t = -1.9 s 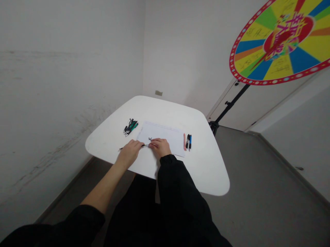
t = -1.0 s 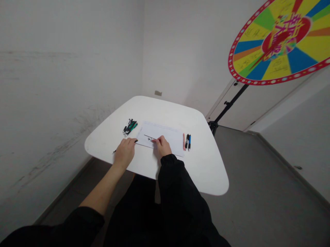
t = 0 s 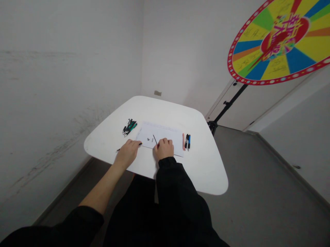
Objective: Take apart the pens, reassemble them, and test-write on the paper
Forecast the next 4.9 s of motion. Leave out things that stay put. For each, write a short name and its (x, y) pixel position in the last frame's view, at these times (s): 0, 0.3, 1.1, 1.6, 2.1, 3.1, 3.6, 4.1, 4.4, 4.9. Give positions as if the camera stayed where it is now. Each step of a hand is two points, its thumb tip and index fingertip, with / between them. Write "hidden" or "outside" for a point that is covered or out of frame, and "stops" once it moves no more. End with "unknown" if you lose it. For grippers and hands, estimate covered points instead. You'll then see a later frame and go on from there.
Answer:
yellow pen barrel: (127, 147) (128, 147) (136, 148) (140, 148) (141, 146) (141, 147) (141, 147) (144, 146) stops
black pen grip sleeve: (140, 143) (140, 143) (146, 147) (148, 146) (160, 140) stops
right hand: (157, 145)/(158, 144) (156, 145)/(157, 146) (147, 148)/(147, 148) (152, 147)/(150, 146) (164, 143)/(163, 142) (162, 143)/(162, 142) (163, 141)/(163, 143) (158, 143)/(156, 143) (149, 150)/(148, 148) (154, 146)/(152, 146)

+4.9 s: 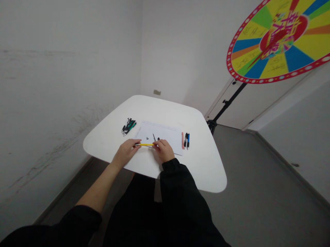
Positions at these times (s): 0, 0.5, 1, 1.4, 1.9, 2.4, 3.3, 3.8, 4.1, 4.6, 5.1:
yellow pen barrel: (144, 145) (143, 145) (144, 145) (152, 141) (167, 137) (167, 141) (165, 141) (165, 141) (166, 141) (166, 141) (152, 145)
left hand: (140, 146)/(142, 142) (140, 145)/(139, 141) (140, 145)/(139, 142) (138, 143)/(138, 139) (138, 143)/(138, 141) (137, 144)/(139, 142) (132, 140)/(131, 146) (133, 139)/(132, 146) (133, 139)/(133, 146) (134, 139)/(133, 146) (139, 143)/(139, 141)
right hand: (153, 145)/(152, 145) (151, 149)/(151, 149) (153, 147)/(151, 147) (162, 145)/(159, 144) (174, 146)/(173, 146) (170, 146)/(170, 149) (175, 143)/(173, 148) (174, 143)/(173, 148) (166, 146)/(169, 148) (171, 145)/(171, 147) (164, 146)/(162, 146)

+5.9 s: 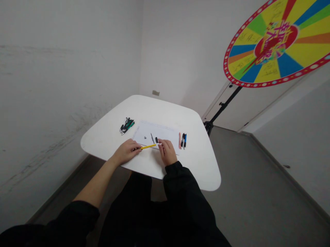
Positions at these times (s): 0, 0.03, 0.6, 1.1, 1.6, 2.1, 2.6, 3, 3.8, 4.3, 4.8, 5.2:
black pen grip sleeve: (157, 140) (157, 140) (157, 139) (158, 141) (159, 141) (158, 142) (158, 142) (156, 144) (151, 145) (151, 148) (152, 148) (153, 155)

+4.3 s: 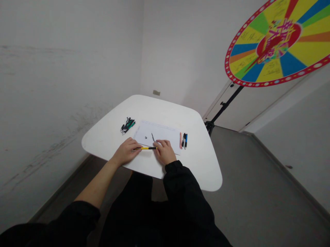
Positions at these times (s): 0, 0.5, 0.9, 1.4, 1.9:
black pen grip sleeve: (152, 148) (152, 148) (154, 155) stops

